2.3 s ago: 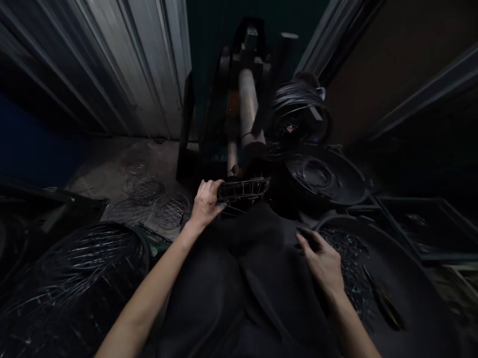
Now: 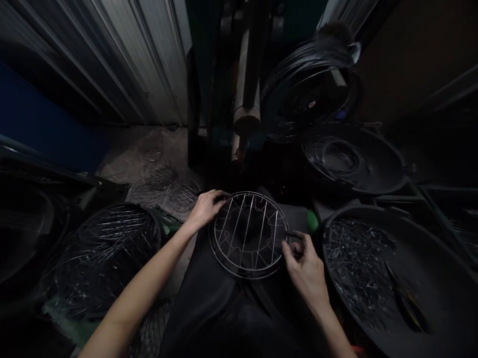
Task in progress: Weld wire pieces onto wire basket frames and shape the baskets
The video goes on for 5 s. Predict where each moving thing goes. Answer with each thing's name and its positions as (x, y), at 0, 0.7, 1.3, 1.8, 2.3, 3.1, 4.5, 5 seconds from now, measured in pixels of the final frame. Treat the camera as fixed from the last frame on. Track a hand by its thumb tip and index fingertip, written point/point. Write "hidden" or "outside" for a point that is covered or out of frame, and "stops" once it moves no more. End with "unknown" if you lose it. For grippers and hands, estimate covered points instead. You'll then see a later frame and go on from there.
round wire basket frame: (249, 234) (250, 234) (250, 233) (254, 233) (242, 213) (250, 224) (256, 217) (250, 230)
round wire grate with parallel bars: (249, 235) (250, 235) (250, 234) (253, 240) (241, 223) (250, 234) (256, 223) (249, 236)
left hand: (226, 199)/(231, 196) (224, 213)/(220, 199) (223, 214)/(219, 202) (226, 231)/(219, 211) (213, 217)/(206, 195) (233, 232)/(231, 200) (241, 225)/(247, 203) (243, 246)/(243, 202)
right hand: (283, 240)/(287, 234) (279, 247)/(286, 232) (282, 253)/(289, 235) (294, 265)/(297, 244) (330, 273)/(333, 270) (317, 259)/(313, 259) (264, 230)/(265, 233) (257, 232)/(261, 237)

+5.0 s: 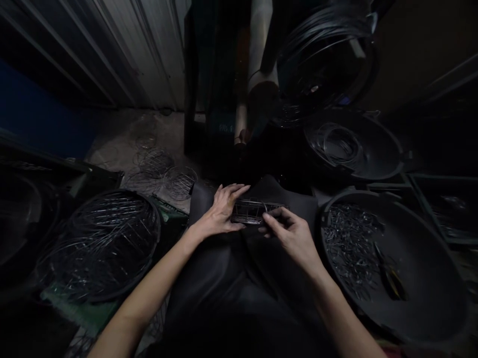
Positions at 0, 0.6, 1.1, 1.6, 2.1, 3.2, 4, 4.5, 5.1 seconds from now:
round wire basket frame: (255, 213) (254, 210) (255, 188) (248, 159) (246, 153) (257, 205) (252, 202) (261, 200) (251, 180)
round wire grate with parallel bars: (254, 219) (252, 216) (253, 194) (246, 165) (244, 159) (257, 216) (252, 210) (259, 205) (248, 186)
left hand: (247, 229)/(248, 186) (240, 219)/(247, 190) (238, 201)/(245, 174) (230, 174)/(234, 147) (231, 167)/(233, 141) (240, 219)/(241, 181) (235, 213)/(229, 179) (243, 209)/(256, 185) (235, 191)/(242, 168)
right hand: (264, 215)/(266, 220) (260, 212)/(263, 218) (257, 193)/(257, 195) (249, 165)/(249, 165) (248, 159)/(247, 160) (327, 259)/(325, 258) (300, 227)/(298, 228) (265, 199)/(263, 203) (252, 178)/(250, 183)

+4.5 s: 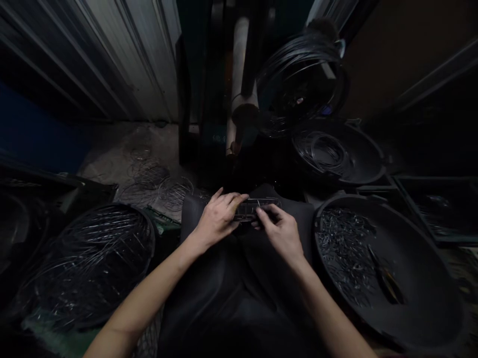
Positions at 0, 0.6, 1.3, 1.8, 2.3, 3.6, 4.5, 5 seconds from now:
round wire basket frame: (252, 210) (242, 190) (239, 168) (237, 162) (244, 183) (248, 200) (237, 174) (235, 164)
round wire grate with parallel bars: (251, 215) (240, 196) (236, 173) (235, 167) (244, 189) (248, 207) (236, 181) (234, 171)
left hand: (236, 219)/(247, 196) (227, 201)/(232, 179) (225, 181)/(227, 159) (223, 175)/(224, 154) (227, 192)/(231, 170) (234, 210)/(241, 186) (222, 187)/(224, 165) (222, 177)/(223, 156)
right hand: (257, 209)/(255, 213) (242, 189)/(242, 193) (239, 169)/(238, 172) (236, 164)/(236, 167) (318, 213)/(319, 211) (265, 211)/(269, 216) (238, 177)/(240, 180) (236, 168)/(238, 172)

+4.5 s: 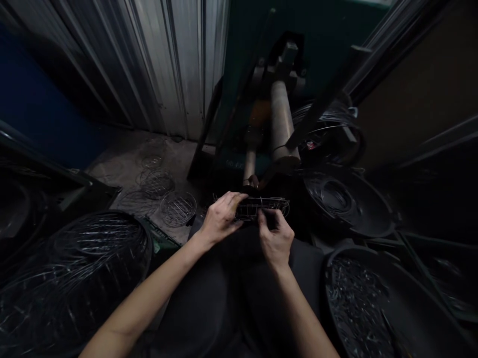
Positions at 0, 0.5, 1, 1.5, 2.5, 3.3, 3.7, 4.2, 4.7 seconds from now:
round wire basket frame: (259, 209) (258, 198) (255, 197) (269, 255) (259, 259) (271, 255) (272, 254) (265, 236) (263, 220)
round wire grate with parallel bars: (257, 215) (255, 204) (254, 202) (271, 263) (262, 268) (271, 264) (271, 261) (265, 243) (262, 226)
left hand: (241, 218)/(248, 197) (242, 208)/(247, 188) (239, 206)/(245, 187) (257, 264)/(266, 235) (256, 265)/(269, 242) (252, 259)/(269, 236) (253, 257)/(271, 236) (246, 240)/(262, 219) (243, 229)/(255, 206)
right hand: (260, 212)/(260, 215) (259, 202)/(259, 206) (264, 206)/(262, 204) (342, 329)/(346, 332) (362, 356)/(367, 352) (338, 333)/(333, 329) (317, 304)/(319, 300) (285, 250)/(281, 249) (267, 228)/(264, 226)

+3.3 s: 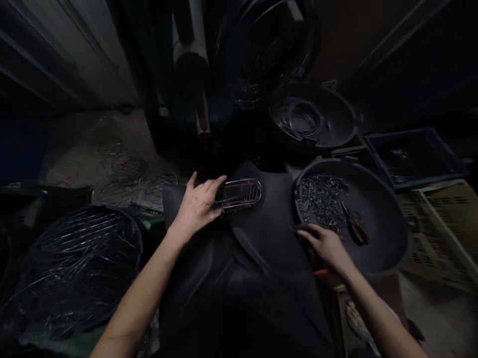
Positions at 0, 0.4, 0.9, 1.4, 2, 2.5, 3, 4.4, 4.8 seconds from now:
round wire basket frame: (233, 195) (232, 193) (221, 180) (214, 165) (208, 151) (204, 145) (207, 157) (232, 201) (232, 204)
round wire grate with parallel bars: (234, 202) (233, 199) (222, 186) (214, 171) (208, 157) (205, 151) (209, 164) (232, 207) (232, 210)
left hand: (217, 205)/(226, 179) (217, 202)/(227, 178) (206, 190)/(212, 164) (199, 181)/(201, 154) (194, 167)/(192, 141) (192, 158)/(190, 133) (195, 169)/(197, 142) (220, 210)/(221, 187) (223, 212)/(222, 189)
right hand: (302, 231)/(300, 230) (277, 217)/(281, 215) (239, 185)/(240, 186) (218, 171)/(219, 171) (212, 159)/(212, 158) (208, 152)/(210, 151) (260, 166)/(263, 158) (295, 235)/(294, 234) (266, 217)/(268, 213)

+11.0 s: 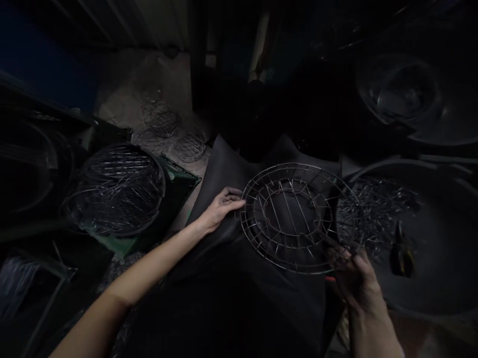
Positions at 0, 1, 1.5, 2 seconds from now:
round wire basket frame: (299, 217) (294, 213) (300, 198) (316, 200)
round wire grate with parallel bars: (288, 213) (297, 210) (303, 203) (308, 191)
left hand: (244, 200)/(240, 194) (251, 199)/(251, 183) unknown
right hand: (349, 250)/(351, 249) (352, 254)/(351, 243) (401, 274)/(386, 249) (392, 240)/(377, 226)

